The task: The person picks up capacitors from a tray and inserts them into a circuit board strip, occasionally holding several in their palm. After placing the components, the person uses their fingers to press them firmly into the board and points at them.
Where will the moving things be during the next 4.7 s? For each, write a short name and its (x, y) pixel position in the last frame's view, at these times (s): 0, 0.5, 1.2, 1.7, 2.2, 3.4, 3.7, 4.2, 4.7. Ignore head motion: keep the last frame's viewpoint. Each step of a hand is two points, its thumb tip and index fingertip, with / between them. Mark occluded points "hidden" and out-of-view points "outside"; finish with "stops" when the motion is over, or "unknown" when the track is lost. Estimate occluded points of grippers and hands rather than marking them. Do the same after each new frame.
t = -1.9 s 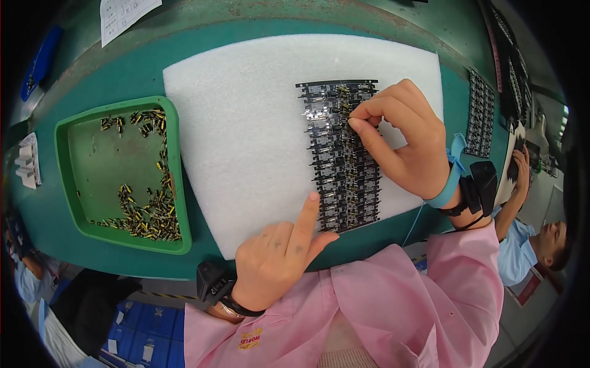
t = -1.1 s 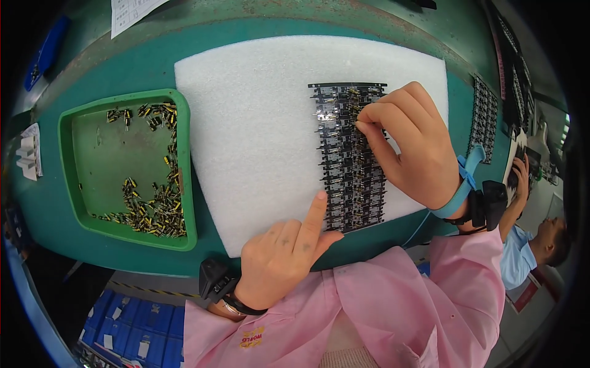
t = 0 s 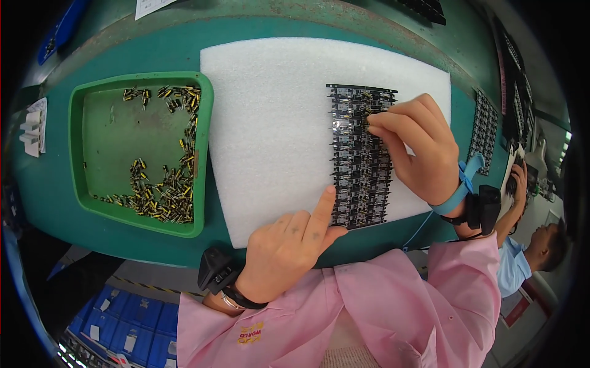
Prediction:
right hand: (386, 128)/(377, 116) (403, 139)/(378, 120) (400, 135)/(381, 117) (419, 145)/(404, 123) (422, 150)/(407, 124) unknown

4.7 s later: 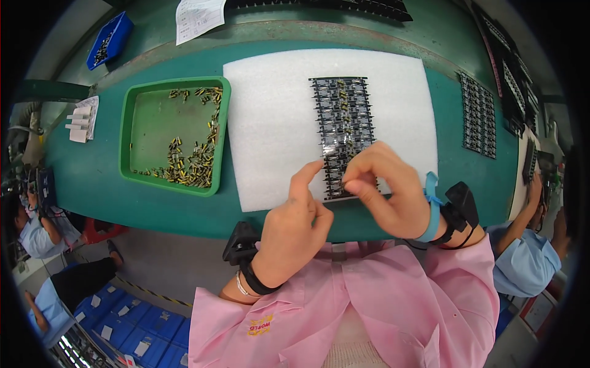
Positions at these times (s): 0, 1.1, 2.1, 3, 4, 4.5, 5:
black and yellow capacitor: (343, 184) (327, 83) (342, 83) (363, 106) (344, 173) (320, 240) (323, 214)
left hand: (319, 206)/(317, 162) (302, 141)/(303, 125) (289, 145)/(290, 129) (301, 143)/(302, 129) (231, 349)/(213, 349) (307, 241)/(303, 234) (315, 217)/(312, 207)
right hand: (353, 188)/(351, 181) (333, 83)/(332, 80) (344, 84)/(346, 84) (373, 106)/(370, 99) (241, 343)/(241, 336) (329, 243)/(327, 236) (331, 217)/(330, 209)

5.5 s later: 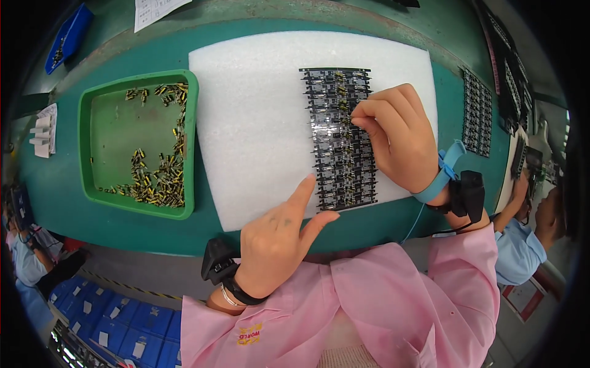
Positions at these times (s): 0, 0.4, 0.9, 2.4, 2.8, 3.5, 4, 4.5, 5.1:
black and yellow capacitor: (350, 119) (340, 112) (338, 114) (336, 116) (332, 115) (346, 113) (343, 116) (343, 135) (343, 135)
left hand: (329, 214)/(309, 176) (314, 202)/(292, 158) (305, 203)/(286, 162) (294, 210)/(274, 164) (295, 206)/(283, 160) (324, 200)/(317, 152) (341, 204)/(338, 152) (362, 235)/(371, 187) (349, 266)/(362, 209)
right hand: (364, 117)/(364, 110) (339, 103)/(336, 95) (331, 106)/(329, 98) (326, 115)/(311, 102) (343, 121)/(309, 104) (378, 120)/(353, 100) (393, 127)/(365, 104) (438, 177)/(430, 166) (359, 287)/(361, 285)

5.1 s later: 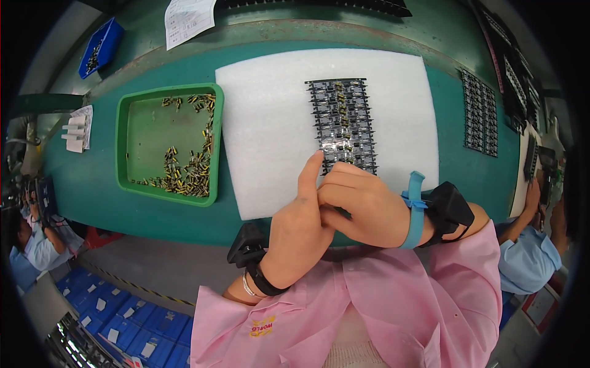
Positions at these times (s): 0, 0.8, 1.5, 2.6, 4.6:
handful of black and yellow capacitors: hidden (227, 241) (261, 226) (275, 166) hidden
black and yellow capacitor: hidden hidden hidden (376, 113) (313, 117)
left hand: (320, 207)/(313, 151) (207, 214)/(234, 193) (233, 195)/(261, 191) (270, 169)/(277, 146) unknown
right hand: (323, 217)/(319, 208) (338, 190)/(338, 185) (334, 232)/(306, 227) (379, 118)/(370, 109) (322, 119)/(319, 112)

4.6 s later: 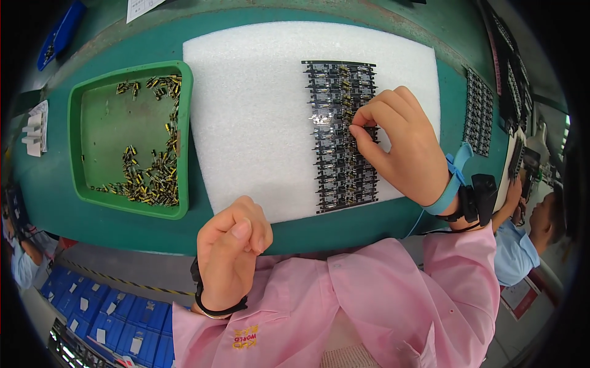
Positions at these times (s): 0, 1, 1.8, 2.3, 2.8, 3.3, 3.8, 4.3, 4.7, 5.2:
black and yellow capacitor: (350, 127) (320, 234) (350, 131) (344, 136) (340, 132) (343, 129) (346, 129) (349, 126) (350, 139) (350, 139)
right hand: (362, 131)/(364, 123) (339, 242)/(336, 239) (360, 137)/(359, 131) (351, 139)/(344, 134) (347, 139)/(340, 132) (385, 153)/(349, 134) (389, 153)/(358, 132) (390, 152)/(364, 129) (419, 174)/(405, 154) (361, 289)/(363, 286)

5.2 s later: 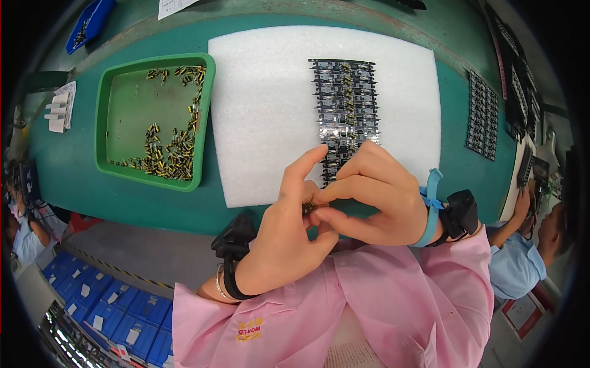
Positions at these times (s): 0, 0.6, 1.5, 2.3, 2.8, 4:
black and yellow capacitor: (313, 206) (314, 206) (322, 196) (338, 177) (318, 178) (319, 206)
left hand: (324, 222)/(315, 148) (326, 223)/(318, 155) (312, 206)/(311, 185) (313, 186)/(317, 194) (300, 176)/(305, 181) (301, 209)/(305, 210)
right hand: (331, 212)/(326, 196) (329, 212)/(320, 201) (335, 201)/(336, 187) (350, 179)/(347, 166) (329, 176)/(325, 166) (324, 211)/(322, 197)

